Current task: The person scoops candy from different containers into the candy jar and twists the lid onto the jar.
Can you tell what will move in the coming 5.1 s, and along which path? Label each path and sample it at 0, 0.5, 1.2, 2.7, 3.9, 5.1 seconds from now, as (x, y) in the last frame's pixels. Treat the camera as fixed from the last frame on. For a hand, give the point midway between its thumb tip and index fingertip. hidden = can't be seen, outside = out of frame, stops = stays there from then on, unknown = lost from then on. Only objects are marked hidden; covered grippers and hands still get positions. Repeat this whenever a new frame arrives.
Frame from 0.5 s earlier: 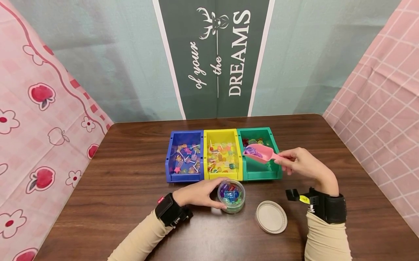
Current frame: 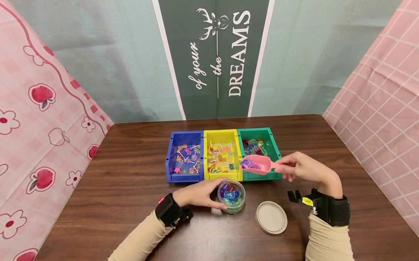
pink plastic scoop: (263, 165) (260, 176) (258, 180) (264, 172) (269, 162) (263, 165)
bunch of purple candies: (249, 165) (247, 178) (247, 186) (232, 193) stops
right hand: (281, 174) (278, 182) (274, 183) (280, 174) (281, 163) (288, 176)

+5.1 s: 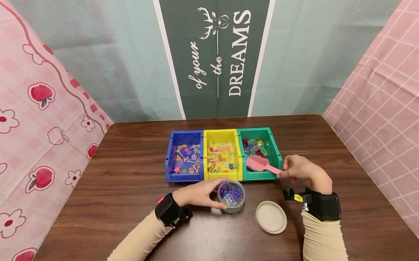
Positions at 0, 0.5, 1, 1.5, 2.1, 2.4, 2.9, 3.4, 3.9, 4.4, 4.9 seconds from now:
round beige jar lid: (271, 217) (271, 217) (271, 217) (271, 217) (271, 217) (271, 217) (270, 217) (269, 217) (263, 210) (258, 196) (247, 186)
right hand: (288, 176) (290, 175) (292, 177) (285, 195) (280, 218) (275, 218) (273, 224) (272, 224) (268, 215) (258, 200) (250, 188)

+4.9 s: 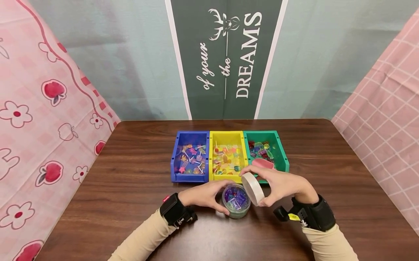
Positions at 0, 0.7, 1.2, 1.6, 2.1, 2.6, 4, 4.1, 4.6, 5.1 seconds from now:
round beige jar lid: (253, 189) (247, 191) (247, 193) (243, 195) (236, 197) stops
right hand: (255, 191) (250, 194) (250, 196) (245, 201) (238, 202) (237, 202) (240, 201) (239, 201) (242, 201) (238, 201)

